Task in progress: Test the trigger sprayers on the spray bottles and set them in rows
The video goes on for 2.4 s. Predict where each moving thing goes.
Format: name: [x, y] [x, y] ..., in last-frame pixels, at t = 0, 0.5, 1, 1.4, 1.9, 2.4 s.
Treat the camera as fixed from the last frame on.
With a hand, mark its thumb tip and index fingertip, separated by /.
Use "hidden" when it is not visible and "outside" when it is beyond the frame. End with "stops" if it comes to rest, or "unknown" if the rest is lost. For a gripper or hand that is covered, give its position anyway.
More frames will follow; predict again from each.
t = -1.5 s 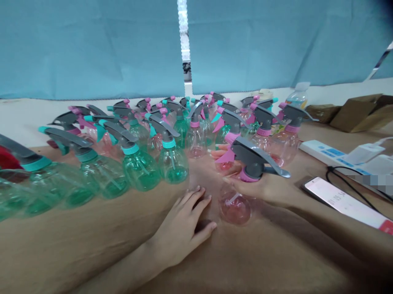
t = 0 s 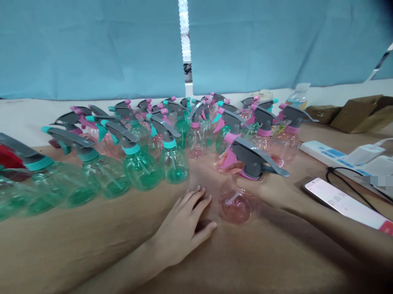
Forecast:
right hand: [236, 178]/[231, 173] [235, 179]/[230, 175] [229, 179]/[233, 179] [228, 179]/[236, 181] unknown

